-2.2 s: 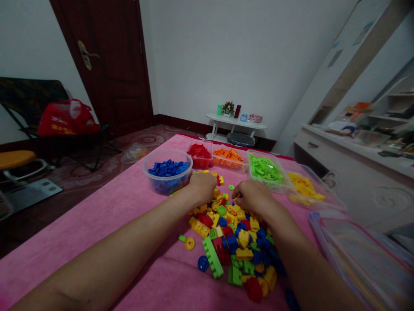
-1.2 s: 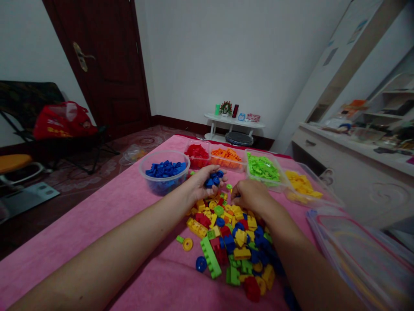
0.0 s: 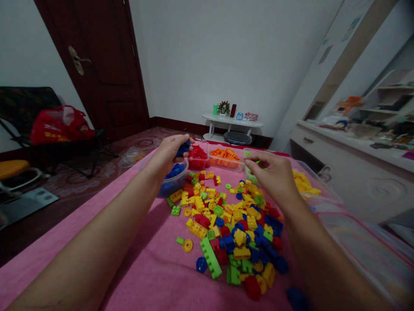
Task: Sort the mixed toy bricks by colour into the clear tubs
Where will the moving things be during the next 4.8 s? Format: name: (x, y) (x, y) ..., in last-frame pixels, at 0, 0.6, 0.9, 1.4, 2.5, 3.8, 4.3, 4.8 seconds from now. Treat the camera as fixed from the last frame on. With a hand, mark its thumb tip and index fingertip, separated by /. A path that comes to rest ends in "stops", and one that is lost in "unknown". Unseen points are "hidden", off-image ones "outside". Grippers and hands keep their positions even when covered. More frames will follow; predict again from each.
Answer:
handful of yellow bricks: hidden hidden hidden hidden (236, 196) (236, 183) (249, 173) (240, 182)
left hand: (191, 138)/(194, 143) (224, 179)/(227, 180) (271, 250)/(279, 231) unknown
right hand: (248, 160)/(243, 161) (247, 178)/(244, 179) (254, 167)/(252, 170) (265, 199)/(252, 182) (243, 203)/(235, 191) (233, 166)/(230, 167) (248, 159)/(243, 160) (236, 167)/(233, 166)

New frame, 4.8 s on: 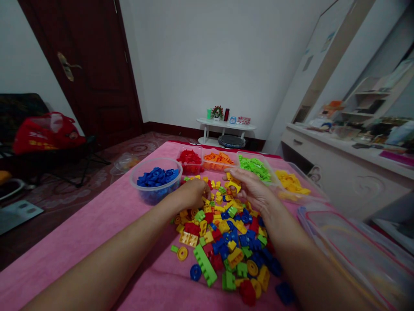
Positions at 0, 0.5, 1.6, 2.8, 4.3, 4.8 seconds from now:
left hand: (200, 202)/(210, 203) (219, 175)/(222, 169) (231, 201)/(237, 194) (214, 193)/(221, 197) (213, 198)/(217, 195) (213, 176)/(218, 182)

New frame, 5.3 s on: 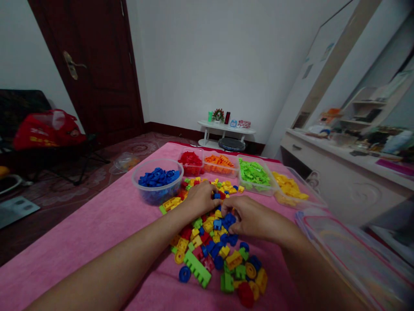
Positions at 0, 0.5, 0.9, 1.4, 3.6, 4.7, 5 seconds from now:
handful of blue bricks: (228, 219) (238, 186) (222, 192) (181, 156) hidden hidden hidden
handful of red bricks: hidden hidden hidden hidden hidden (230, 184) (222, 191)
left hand: (220, 201)/(216, 196) (222, 184)/(221, 192) (223, 178)/(235, 186) (187, 145)/(189, 151) (195, 213)/(199, 210) (226, 187)/(226, 184) (220, 173)/(229, 183)
right hand: (236, 228)/(225, 218) (237, 194)/(232, 185) (225, 192)/(219, 180) (235, 181)/(232, 179) (205, 221)/(193, 222) (233, 179)/(236, 173) (227, 184)/(231, 178)

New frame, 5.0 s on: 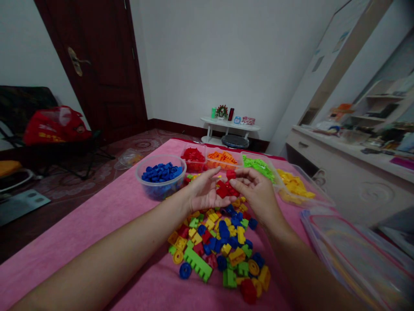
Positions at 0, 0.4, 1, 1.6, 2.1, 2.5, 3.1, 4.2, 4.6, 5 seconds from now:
handful of red bricks: hidden hidden hidden hidden hidden hidden (215, 177) (203, 158) (197, 155) (195, 153)
left hand: (223, 170)/(232, 180) (220, 173)/(223, 176) unknown
right hand: (230, 181)/(235, 174) (236, 177)/(233, 170) (253, 167)/(251, 164) (257, 202)/(251, 198) (252, 201)/(253, 200) (249, 212)/(243, 208) (246, 192)/(244, 187) (213, 195)/(208, 188) (190, 205)/(185, 193) (210, 210)/(215, 214)

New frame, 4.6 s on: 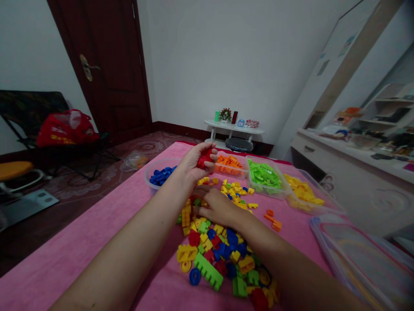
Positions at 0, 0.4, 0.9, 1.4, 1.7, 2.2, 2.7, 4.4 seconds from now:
handful of red bricks: (205, 160) (204, 157) (202, 157) (201, 157) (202, 157) (204, 159) (204, 159) (228, 187)
left hand: (214, 145)/(213, 144) (212, 145)/(211, 144) (209, 144)/(209, 143) (208, 143)/(208, 142) (209, 144)/(210, 143) (212, 147)/(211, 146) (213, 147)/(212, 146) (233, 168)/(241, 176)
right hand: (197, 210)/(192, 197) (217, 216)/(223, 219) (202, 185)/(200, 180) (192, 182)/(191, 179) (200, 185)/(197, 184) (208, 190)/(206, 186) (199, 199)/(198, 195) (239, 166)/(237, 168)

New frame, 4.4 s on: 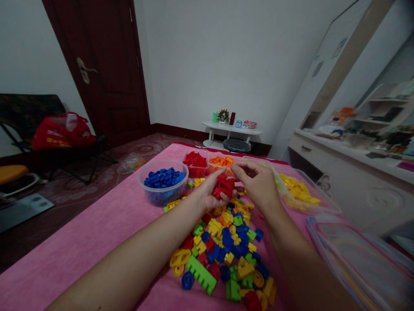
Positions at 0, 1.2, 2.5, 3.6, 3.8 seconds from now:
handful of red bricks: (223, 187) (194, 155) hidden hidden hidden
left hand: (228, 168)/(235, 176) (199, 134)/(197, 139) (218, 195)/(224, 193) (216, 215)/(227, 204) (218, 212)/(228, 204)
right hand: (232, 166)/(231, 168) (255, 153)/(248, 165) (236, 198)/(225, 184) (242, 220)/(229, 202) (239, 217)/(228, 204)

